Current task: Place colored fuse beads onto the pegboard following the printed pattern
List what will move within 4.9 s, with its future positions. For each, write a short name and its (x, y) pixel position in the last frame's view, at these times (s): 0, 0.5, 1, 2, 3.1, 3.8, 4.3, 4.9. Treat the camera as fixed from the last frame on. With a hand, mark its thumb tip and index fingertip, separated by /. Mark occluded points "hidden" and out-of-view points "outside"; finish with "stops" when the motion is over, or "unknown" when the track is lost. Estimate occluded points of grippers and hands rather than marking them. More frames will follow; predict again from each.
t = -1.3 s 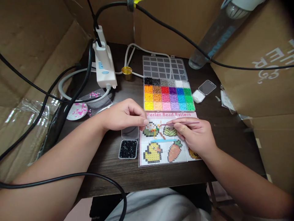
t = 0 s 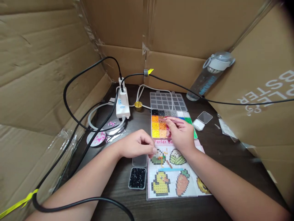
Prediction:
pink tweezers: (174, 120) (172, 120) (172, 121) (190, 153) (186, 154) (220, 134) (214, 125) (207, 125)
right hand: (166, 119)/(165, 119) (166, 119)/(164, 120) (166, 119)/(163, 119) (183, 152)/(179, 152) (178, 152)/(176, 152) (215, 130)/(213, 130) (211, 120)/(207, 123) (204, 122)/(198, 125)

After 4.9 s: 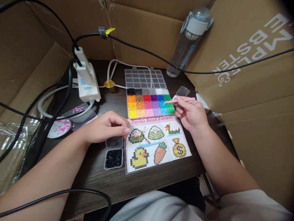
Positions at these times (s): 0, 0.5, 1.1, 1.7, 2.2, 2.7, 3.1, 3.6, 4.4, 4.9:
pink tweezers: (180, 100) (180, 101) (184, 100) (187, 99) (190, 97) (191, 98) (185, 99) stops
right hand: (176, 97)/(172, 101) (176, 97)/(173, 101) (181, 96)/(180, 96) (181, 95)/(181, 95) (188, 91)/(185, 93) (187, 92)/(187, 96) (181, 94)/(180, 97) (180, 95)/(179, 96) (178, 96)/(177, 97) (178, 97)/(177, 96)

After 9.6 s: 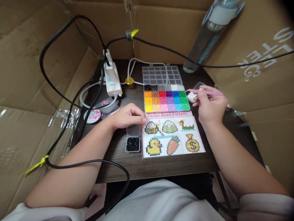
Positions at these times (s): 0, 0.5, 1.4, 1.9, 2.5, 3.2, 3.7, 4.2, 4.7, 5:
pink tweezers: (204, 92) (170, 95) (185, 90) (172, 96) (162, 100) (163, 100) (163, 100) (169, 98) (170, 97) (186, 88)
right hand: (199, 90)/(197, 91) (162, 93)/(160, 94) (179, 87)/(175, 91) (164, 95)/(163, 96) (155, 101)/(155, 100) (156, 100)/(156, 100) (156, 99)/(156, 100) (165, 96)/(165, 97) (165, 95)/(166, 96) (182, 85)/(179, 89)

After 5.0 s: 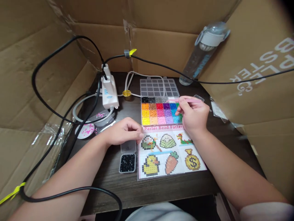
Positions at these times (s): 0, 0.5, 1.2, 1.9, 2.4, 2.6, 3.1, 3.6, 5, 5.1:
pink tweezers: (185, 101) (189, 99) (179, 104) (185, 101) (183, 102) (183, 102) (182, 104) (182, 103) (172, 109) (172, 110)
right hand: (180, 98)/(177, 101) (183, 95)/(180, 100) (173, 103)/(170, 104) (180, 98)/(178, 98) (178, 100)/(176, 100) (178, 100)/(175, 100) (177, 100)/(174, 100) (177, 100)/(175, 100) (165, 109)/(162, 111) (165, 109)/(162, 111)

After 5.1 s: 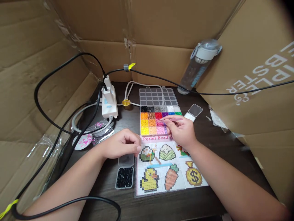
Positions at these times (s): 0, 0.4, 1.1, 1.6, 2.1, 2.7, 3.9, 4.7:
pink tweezers: (171, 120) (171, 118) (171, 120) (171, 120) (170, 120) (164, 121) (161, 121) (161, 122)
right hand: (164, 119)/(161, 121) (165, 119)/(162, 120) (165, 119)/(163, 121) (165, 119)/(162, 121) (163, 120)/(161, 121) (159, 121)/(156, 121) (154, 122)/(153, 123) (154, 121)/(153, 122)

